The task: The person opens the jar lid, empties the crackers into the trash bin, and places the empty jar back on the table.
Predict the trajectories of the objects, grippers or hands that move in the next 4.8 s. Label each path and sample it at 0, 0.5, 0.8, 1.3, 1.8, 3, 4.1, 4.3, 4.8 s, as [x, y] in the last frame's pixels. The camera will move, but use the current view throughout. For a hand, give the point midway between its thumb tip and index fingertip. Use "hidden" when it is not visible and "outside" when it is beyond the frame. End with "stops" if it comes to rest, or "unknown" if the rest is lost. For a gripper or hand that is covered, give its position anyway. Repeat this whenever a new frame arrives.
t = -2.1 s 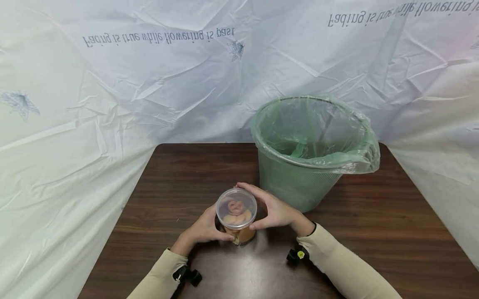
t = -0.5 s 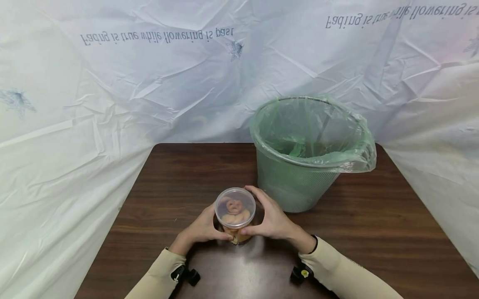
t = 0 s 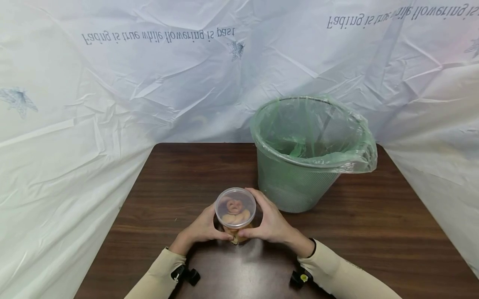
round clear plastic lid: [236, 207] [235, 206] [236, 206] [236, 207] [235, 205] [241, 203] [254, 208] [256, 208] [263, 212]
right hand: [242, 213] [240, 212] [240, 211] [239, 211] [239, 206] [246, 206] [259, 210] [262, 211] [268, 215]

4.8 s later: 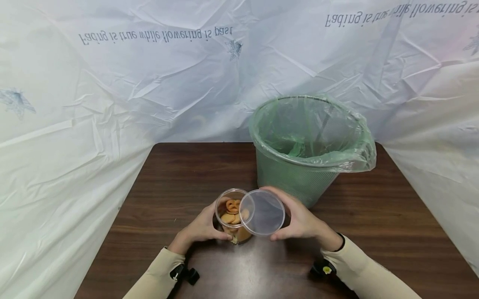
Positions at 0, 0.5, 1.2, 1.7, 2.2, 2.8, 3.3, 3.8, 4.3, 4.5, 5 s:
round clear plastic lid: [262, 212] [267, 216] [272, 220] [274, 221] [276, 222] [275, 222] [274, 224] [274, 225] [275, 226] [274, 228] [273, 232]
right hand: [267, 215] [272, 219] [278, 222] [281, 223] [283, 224] [282, 225] [282, 227] [282, 228] [282, 229] [282, 230] [281, 234]

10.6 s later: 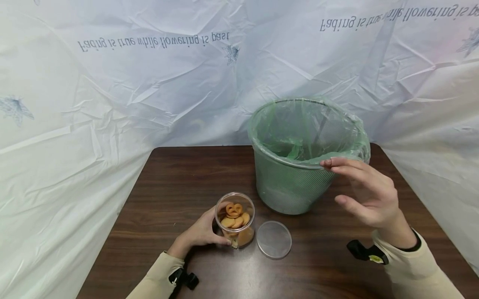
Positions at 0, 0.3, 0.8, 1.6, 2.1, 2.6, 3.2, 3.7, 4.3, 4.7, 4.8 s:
right hand: [340, 187] [354, 178] [363, 154] [369, 137] [369, 136] [365, 136] stops

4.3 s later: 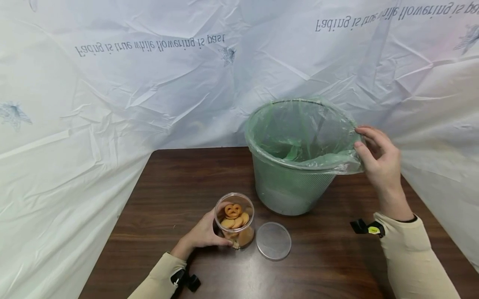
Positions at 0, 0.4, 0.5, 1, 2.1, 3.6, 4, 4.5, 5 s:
clear plastic jar of crackers: [235, 222] [235, 219] [235, 218] [236, 214] [231, 200] [226, 184] [225, 180] [224, 175] [222, 169]
left hand: [234, 225] [233, 222] [234, 222] [234, 217] [227, 202] [222, 186] [222, 181] [220, 175] [219, 169]

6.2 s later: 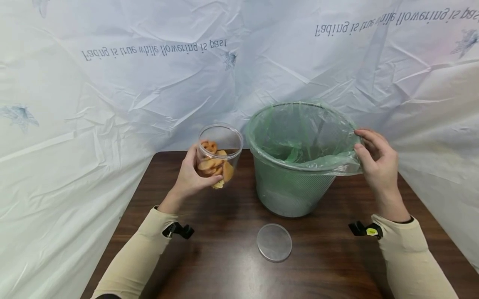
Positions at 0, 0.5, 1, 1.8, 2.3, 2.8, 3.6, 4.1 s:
clear plastic jar of crackers: [219, 156] [214, 151] [216, 149] [218, 146] [219, 142] [221, 140] [224, 132] [223, 132]
left hand: [215, 159] [211, 155] [212, 153] [214, 149] [215, 146] [216, 144] [218, 138] [218, 139]

